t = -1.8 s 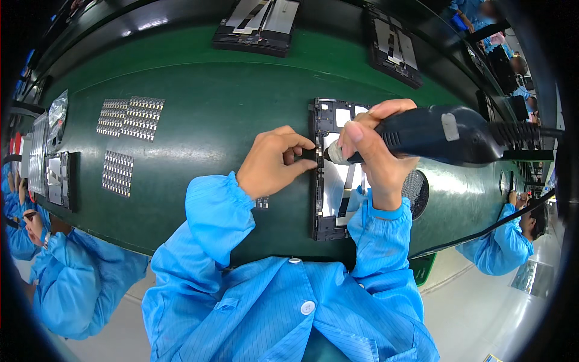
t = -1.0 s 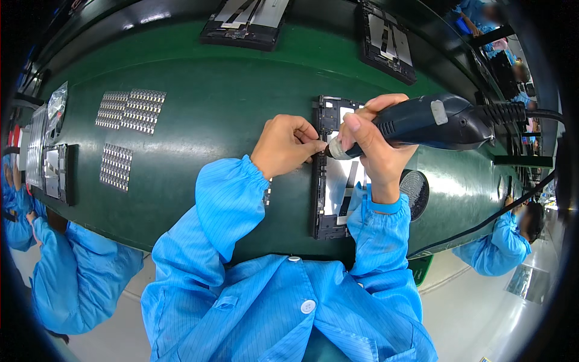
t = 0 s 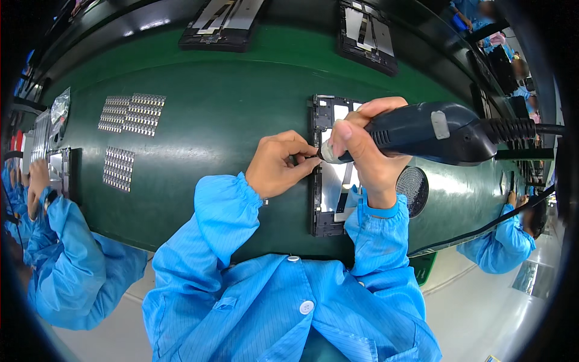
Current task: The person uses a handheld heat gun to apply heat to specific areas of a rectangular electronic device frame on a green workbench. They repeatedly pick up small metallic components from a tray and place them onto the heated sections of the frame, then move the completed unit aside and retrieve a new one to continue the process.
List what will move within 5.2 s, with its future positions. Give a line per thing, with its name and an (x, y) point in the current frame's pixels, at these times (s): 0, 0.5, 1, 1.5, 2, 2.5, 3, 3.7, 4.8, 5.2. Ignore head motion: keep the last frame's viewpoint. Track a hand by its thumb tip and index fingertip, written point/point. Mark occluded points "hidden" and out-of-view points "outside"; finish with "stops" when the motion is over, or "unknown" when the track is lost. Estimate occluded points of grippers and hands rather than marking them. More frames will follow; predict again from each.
black corded electric screwdriver: (421, 132) (424, 133) (417, 102) (406, 98) (434, 125) (429, 259) (434, 224) (411, 175) (483, 197) (476, 180)
black and silver tablet frame: (343, 167) (343, 167) (343, 167) (343, 167) (342, 163) (338, 170) (235, 16) (273, 14) stops
black and silver tablet frame: (223, 20) (223, 20) (223, 20) (223, 20) (223, 20) (223, 20) (223, 20) (174, 26) (285, 90) (347, 172)
left hand: (316, 164)/(315, 152) (313, 160)/(312, 154) (306, 171)/(295, 155) (310, 178)/(300, 161) (318, 234)/(330, 222) (310, 236)/(302, 200) (193, 36)/(195, 42) (149, 46)/(136, 50) (205, 98)/(199, 106) (317, 200)/(308, 185)
right hand: (337, 125)/(361, 107) (338, 126)/(364, 107) (345, 96)/(362, 83) (335, 97)/(352, 84) (375, 123)/(393, 105) (404, 289)/(390, 268) (396, 256)/(392, 225) (366, 176)/(374, 161) (459, 175)/(470, 173) (453, 159)/(462, 159)

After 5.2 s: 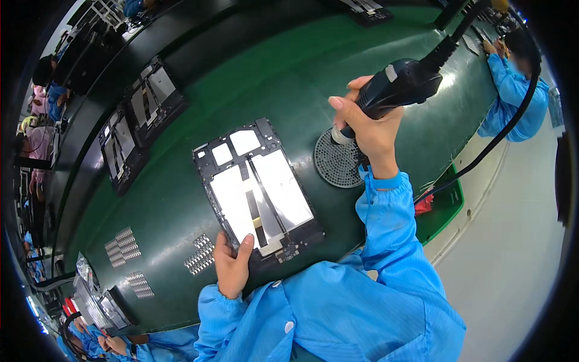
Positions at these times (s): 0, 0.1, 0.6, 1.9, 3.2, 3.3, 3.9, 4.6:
black corded electric screwdriver: (391, 91) (389, 89) (384, 83) (315, 149) (208, 140) stops
left hand: (246, 237)/(240, 225) (241, 241)/(233, 231) (210, 257)/(195, 246) (202, 237)/(198, 233) (228, 192)/(225, 190) (228, 192)/(226, 190) (231, 204)/(230, 193) (220, 193)/(220, 190)
right hand: (334, 100)/(350, 86) (334, 99)/(348, 85) (332, 96)/(346, 83) (252, 163)/(269, 130) (182, 183)/(181, 160) (183, 183)/(181, 159) stops

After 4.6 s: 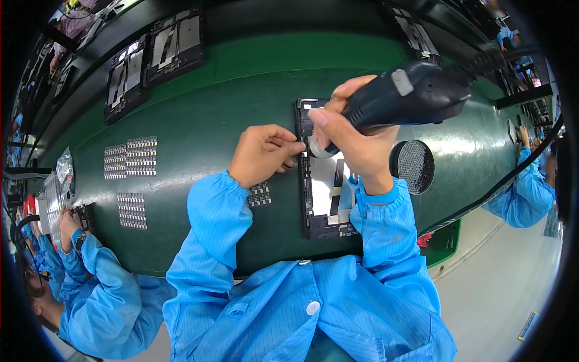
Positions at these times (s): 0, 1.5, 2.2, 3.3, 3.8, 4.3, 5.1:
black corded electric screwdriver: (398, 100) (470, 134) (459, 124) (362, 100) (357, 122) (429, 137) (409, 134)
black and silver tablet frame: (332, 169) (332, 169) (332, 169) (332, 169) (332, 169) (308, 124) (216, 31)
black and silver tablet frame: (176, 45) (176, 45) (176, 45) (176, 45) (176, 45) (176, 45) (112, 70)
left hand: (298, 145)/(295, 142) (290, 168)/(283, 114) (283, 156)/(282, 107) (293, 138)/(290, 111) (274, 147)/(273, 132) (307, 197)/(311, 172) (105, 113)/(105, 93)
right hand: (315, 114)/(337, 87) (435, 117)/(448, 115) (422, 112)/(433, 109) (291, 123)/(306, 97) (282, 139)/(301, 118) (360, 129)/(391, 108) (362, 137)/(386, 111)

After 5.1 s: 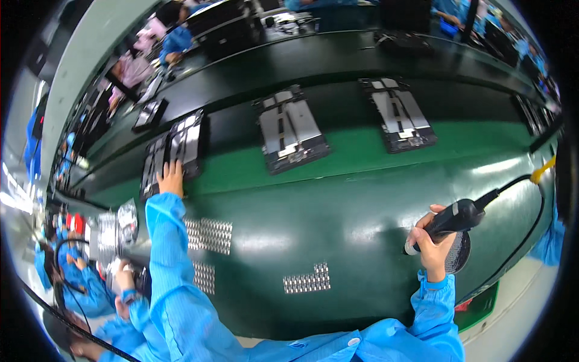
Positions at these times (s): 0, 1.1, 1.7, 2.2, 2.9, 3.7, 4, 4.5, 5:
black corded electric screwdriver: (450, 222) (528, 218) (517, 201) (515, 198) (519, 219) (511, 236) (479, 215) (471, 210) (456, 216)
black and silver tablet frame: (187, 143) (387, 251) (396, 253) (409, 251) stops
partly used sheet of small metal brackets: (308, 281) (308, 281) (308, 281) (308, 281) (324, 273) (319, 270) stops
left hand: (177, 181)/(177, 162) (383, 317)/(396, 297) (388, 269)/(387, 248) (399, 266)/(400, 246) (333, 274)/(327, 260) (371, 255)/(367, 249) (385, 247)/(382, 243) stops
right hand: (413, 230)/(432, 205) (501, 211)/(510, 204) (491, 201)/(500, 193) (491, 198)/(499, 191) (499, 210)/(510, 198) (479, 231)/(499, 213) (431, 225)/(446, 207) (423, 222)/(438, 204) (403, 231)/(420, 210)

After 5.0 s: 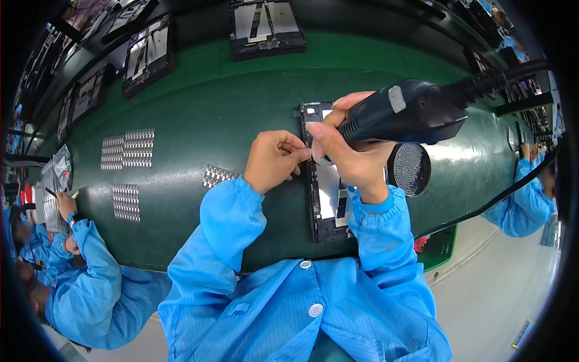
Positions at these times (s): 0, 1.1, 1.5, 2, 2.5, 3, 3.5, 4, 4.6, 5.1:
black corded electric screwdriver: (394, 116) (486, 135) (474, 151) (469, 151) (465, 147) (482, 160) (408, 117) (392, 99) (375, 106) (454, 160)
black and silver tablet frame: (338, 172) (338, 172) (338, 172) (338, 172) (338, 172) (338, 172) (338, 172) (338, 172) (338, 172) (319, 82)
partly used sheet of small metal brackets: (222, 177) (236, 178) (228, 175) (242, 167) stops
left hand: (308, 153)/(302, 152) (216, 188)/(210, 172) (207, 186)/(199, 170) (218, 173)/(211, 172) (283, 203)/(280, 196) (300, 202)/(300, 194) (267, 188)/(264, 183) (256, 175)/(264, 169) (306, 239)/(321, 227) (313, 143)/(316, 121)
right hand: (313, 126)/(337, 98) (426, 118)/(448, 105) (432, 135)/(448, 129) (425, 137)/(442, 128) (421, 136)/(438, 128) (436, 137)/(458, 129) (333, 122)/(353, 100) (312, 111)/(332, 88) (292, 125)/(310, 103) (388, 144)/(419, 128)

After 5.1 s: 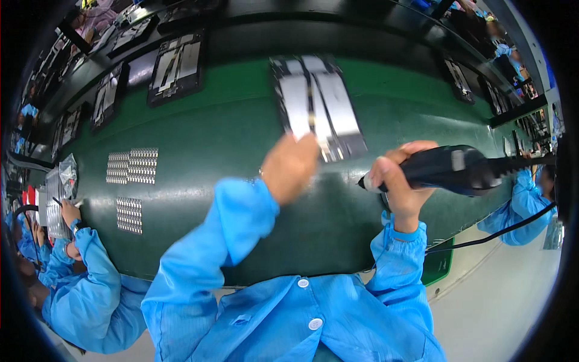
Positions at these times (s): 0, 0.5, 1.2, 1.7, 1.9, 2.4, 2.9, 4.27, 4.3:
black corded electric screwdriver: (439, 169) (382, 168) (359, 142) (472, 172) (466, 166) (458, 160) (465, 172) (357, 117) (357, 117)
black and silver tablet frame: (317, 109) (286, 54) stops
black and silver tablet frame: (176, 68) (175, 61) (159, 61) (339, 181) (330, 189) (336, 180) (326, 185) stops
left hand: (312, 165)/(315, 145) (161, 109)/(165, 83) (106, 85)/(106, 65) (287, 235)/(303, 215) (307, 261)/(313, 244) (326, 246)/(331, 243) (278, 211)/(276, 202) (294, 165)/(289, 164) (294, 164)/(289, 165)
right hand: (378, 161)/(405, 144) (338, 172)/(355, 154) (342, 159)/(354, 141) (435, 161)/(445, 155) (429, 154)/(439, 150) (425, 148)/(434, 144) (433, 157)/(448, 151) (288, 135)/(300, 120) (289, 135)/(300, 119)

